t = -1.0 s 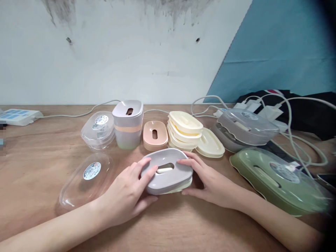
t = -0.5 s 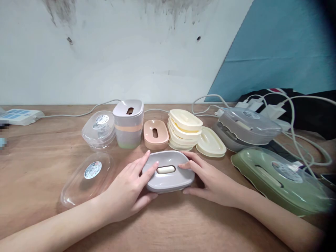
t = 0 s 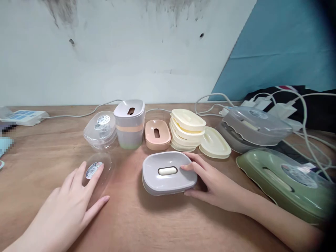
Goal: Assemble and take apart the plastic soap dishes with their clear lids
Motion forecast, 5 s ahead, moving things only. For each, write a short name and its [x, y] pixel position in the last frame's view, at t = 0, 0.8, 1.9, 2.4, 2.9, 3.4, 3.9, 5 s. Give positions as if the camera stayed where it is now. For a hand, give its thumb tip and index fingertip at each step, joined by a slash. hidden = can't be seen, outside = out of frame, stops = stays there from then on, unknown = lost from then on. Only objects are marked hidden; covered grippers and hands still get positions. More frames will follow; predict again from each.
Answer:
grey slotted soap dish tray: [169, 172] [169, 173] [165, 175] [166, 178] [166, 177] [166, 180] [168, 180] [247, 213]
cream soap dish base: [169, 176] [169, 176] [165, 179] [166, 182] [166, 181] [166, 183] [168, 183] [241, 213]
clear lid with round sticker: [92, 176] [147, 163] [166, 172] [167, 174] [167, 174] [166, 176] [169, 176] [252, 206]
left hand: [104, 189]/[101, 163] [138, 183]/[141, 148] [157, 199]/[164, 173] [159, 199]/[167, 171] [157, 201]/[167, 174] [155, 200]/[167, 173] [155, 201]/[167, 173] [189, 206]/[204, 172]
right hand: [186, 191]/[180, 170] [186, 192]/[179, 170] [182, 194]/[177, 152] [182, 193]/[178, 154] [183, 193]/[176, 154] [186, 189]/[176, 156] [188, 194]/[179, 162] [260, 231]/[245, 189]

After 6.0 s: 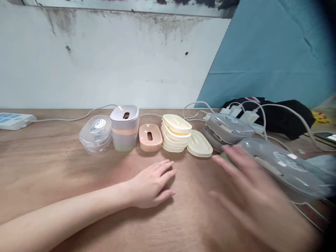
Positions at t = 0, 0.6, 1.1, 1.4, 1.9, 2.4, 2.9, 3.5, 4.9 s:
cream soap dish base: [200, 143] [200, 143] [200, 143] [200, 143] [197, 143] [199, 148] [182, 178] [157, 165] [155, 169]
left hand: [174, 196]/[176, 173] [146, 191]/[151, 166] [147, 191]/[151, 166] unknown
right hand: [217, 188]/[217, 155] [161, 187]/[150, 167] [161, 186]/[150, 167] [161, 187]/[151, 168] [192, 150]/[197, 148] [194, 158]/[191, 155] [179, 203]/[180, 212] [174, 178]/[166, 165] [150, 152]/[148, 146]

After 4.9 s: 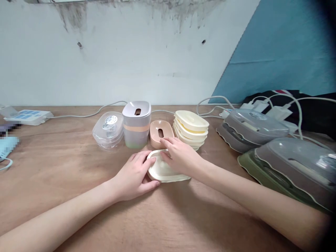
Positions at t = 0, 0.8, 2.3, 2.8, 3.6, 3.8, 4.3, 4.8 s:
cream soap dish base: [168, 167] [169, 168] [161, 178] [159, 177] [171, 172] stops
pink slotted soap dish tray: [161, 133] [160, 134] [178, 165] [178, 167] [171, 166] stops
left hand: [158, 181]/[158, 162] [154, 184]/[158, 158] [154, 190]/[157, 156] [154, 190]/[160, 153] [155, 197]/[158, 162] [156, 187]/[158, 164] [154, 185]/[162, 162] [153, 183]/[163, 162]
right hand: [163, 149]/[160, 143] [160, 146]/[161, 144] [189, 192]/[180, 170] [182, 194]/[181, 175] [189, 181]/[178, 153] [187, 182]/[176, 154] [185, 183]/[176, 154] [186, 183]/[175, 158]

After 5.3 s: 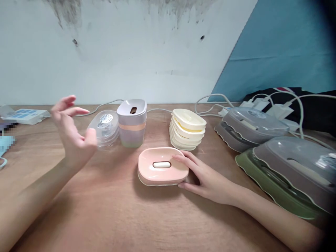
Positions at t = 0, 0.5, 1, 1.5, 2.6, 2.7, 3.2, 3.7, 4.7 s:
cream soap dish base: [163, 170] [162, 170] [162, 170] [162, 169] [160, 171] [161, 171] [162, 172] [162, 174] [228, 189]
pink slotted soap dish tray: [163, 166] [162, 165] [162, 166] [161, 165] [160, 168] [160, 168] [161, 169] [163, 170] [233, 189]
clear lid with round sticker: [105, 123] [106, 123] [123, 132] [149, 152] [161, 163] [161, 163] [163, 164] [164, 165] [235, 183]
left hand: [91, 132]/[89, 111] [116, 134]/[102, 117] [128, 169]/[107, 129] [146, 174]/[145, 143] [153, 186]/[161, 160] [153, 188]/[160, 163] [157, 189]/[164, 164] [153, 190]/[165, 168] [149, 190]/[161, 168]
right hand: [181, 182]/[171, 158] [181, 182]/[170, 157] [179, 182]/[172, 150] [179, 183]/[173, 149] [179, 182]/[178, 143] [179, 183]/[175, 146] [179, 184]/[176, 148] [179, 184]/[175, 151] [242, 209]/[240, 183]

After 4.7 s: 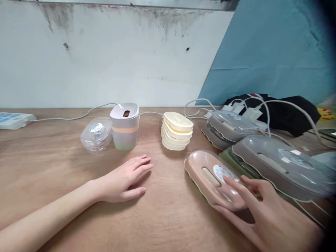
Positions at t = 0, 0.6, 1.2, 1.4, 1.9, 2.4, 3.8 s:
pink slotted soap dish tray: [215, 181] [205, 150] [202, 139] stops
clear lid with round sticker: [218, 177] [207, 145] [203, 135] stops
cream soap dish base: [178, 121] [178, 121] [178, 121] [178, 121] [178, 121] [178, 121] [157, 166]
left hand: [143, 190]/[154, 168] [144, 191]/[154, 172] [145, 191]/[154, 170] [146, 191]/[151, 162] [145, 190]/[149, 161] unknown
right hand: [224, 200]/[222, 177] [204, 159]/[211, 149] [182, 155]/[181, 136] [160, 186]/[151, 160] [161, 181]/[151, 165] [160, 182]/[151, 165] [172, 187]/[164, 154]

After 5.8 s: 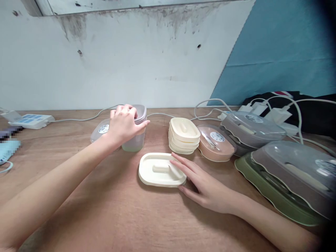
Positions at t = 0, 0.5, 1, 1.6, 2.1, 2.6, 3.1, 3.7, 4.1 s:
cream soap dish base: [162, 169] [162, 169] [167, 175] [165, 180] [163, 175] stops
grey slotted soap dish tray: [135, 114] [131, 105] [153, 158] [162, 169] stops
clear lid with round sticker: [103, 131] [103, 131] [103, 131] [103, 131] [103, 131] [103, 131] [108, 131] [106, 121] [149, 159]
left hand: [148, 121]/[137, 117] [139, 113]/[130, 105] [143, 182]/[147, 149] [147, 190]/[162, 173] [148, 189]/[163, 167] [110, 133]/[107, 110] [120, 137]/[110, 126] [123, 140]/[99, 112] [146, 182]/[146, 147]
right hand: [182, 186]/[169, 162] [181, 186]/[169, 162] [177, 185]/[172, 155] [179, 187]/[179, 146] [179, 187]/[169, 166] [180, 188]/[169, 166] [180, 187]/[169, 166] [180, 187]/[170, 159] [180, 187]/[174, 153]

